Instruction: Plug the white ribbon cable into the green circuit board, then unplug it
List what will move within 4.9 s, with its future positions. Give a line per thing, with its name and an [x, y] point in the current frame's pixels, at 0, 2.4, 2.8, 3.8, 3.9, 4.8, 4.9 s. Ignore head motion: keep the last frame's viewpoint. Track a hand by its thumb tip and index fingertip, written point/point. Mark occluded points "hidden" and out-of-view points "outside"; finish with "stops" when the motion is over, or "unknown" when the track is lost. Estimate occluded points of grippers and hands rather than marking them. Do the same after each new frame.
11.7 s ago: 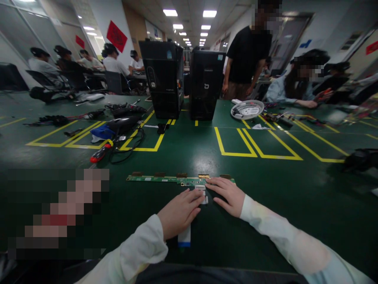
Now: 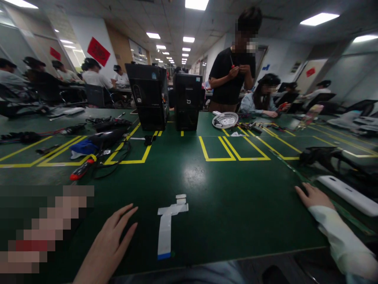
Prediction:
long green circuit board: [291, 168] hidden [192, 177] [171, 183] [172, 183] [170, 188] [171, 188]
white ribbon cable: [167, 223] [167, 223] [167, 223] [167, 223] [167, 223] [172, 212] [174, 211]
left hand: [135, 225]/[137, 208] [143, 219]/[144, 204] [143, 218]/[144, 204] [148, 222]/[154, 210] [152, 221]/[159, 210] [192, 221]/[190, 204] [194, 219]/[192, 203]

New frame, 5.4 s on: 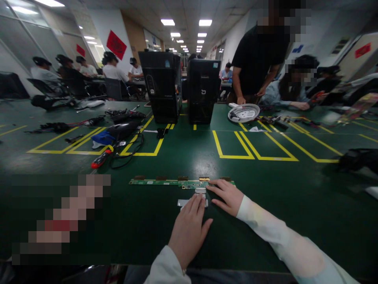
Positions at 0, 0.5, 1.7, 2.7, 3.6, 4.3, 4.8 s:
white ribbon cable: [187, 207] [187, 208] [187, 207] [187, 207] [187, 206] [187, 215] [187, 215]
left hand: [209, 219]/[205, 200] [212, 220]/[206, 200] [212, 220]/[206, 199] [207, 217]/[208, 198] [211, 215]/[208, 197] [143, 230]/[146, 209] [143, 229]/[144, 213]

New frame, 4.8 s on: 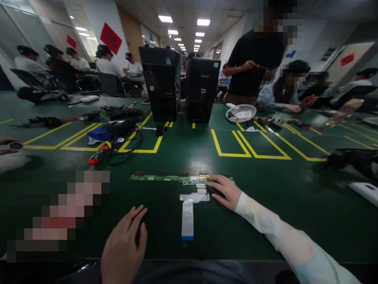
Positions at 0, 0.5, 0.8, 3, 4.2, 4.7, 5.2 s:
long green circuit board: [182, 179] [183, 179] [188, 177] [302, 160] [312, 166] stops
white ribbon cable: [189, 210] [189, 210] [191, 209] [294, 175] [300, 178] [302, 180] [293, 182]
right hand: [213, 195]/[206, 184] [208, 208]/[199, 191] [213, 208]/[204, 192] [310, 186]/[314, 185] [314, 186]/[320, 187] [318, 186]/[322, 189] [310, 191]/[310, 187]

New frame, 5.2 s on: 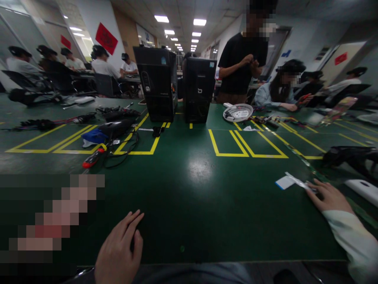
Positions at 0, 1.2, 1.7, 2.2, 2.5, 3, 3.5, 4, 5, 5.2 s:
long green circuit board: [305, 162] [305, 162] [317, 175] [308, 182] [296, 187] [257, 177] [196, 170] [191, 171] [188, 175] [188, 174]
white ribbon cable: [291, 181] [150, 222] [149, 221] [148, 221] [148, 221] [149, 221] [149, 221] [149, 221] [190, 200] [191, 199]
left hand: [139, 232]/[142, 214] [139, 236]/[145, 219] [139, 237]/[145, 220] [139, 235]/[144, 219] [139, 236]/[144, 220] [140, 236]/[145, 220] [140, 237]/[145, 220] [141, 233]/[144, 216] [211, 211]/[211, 196] [211, 207]/[210, 194]
right hand: [307, 189]/[307, 185] [193, 196]/[187, 181] [306, 177]/[324, 183] [303, 192]/[315, 188] [309, 205]/[308, 194] [269, 190]/[266, 180] [210, 179]/[209, 172] [204, 185]/[202, 174] [213, 189]/[209, 179] [213, 190]/[208, 180]

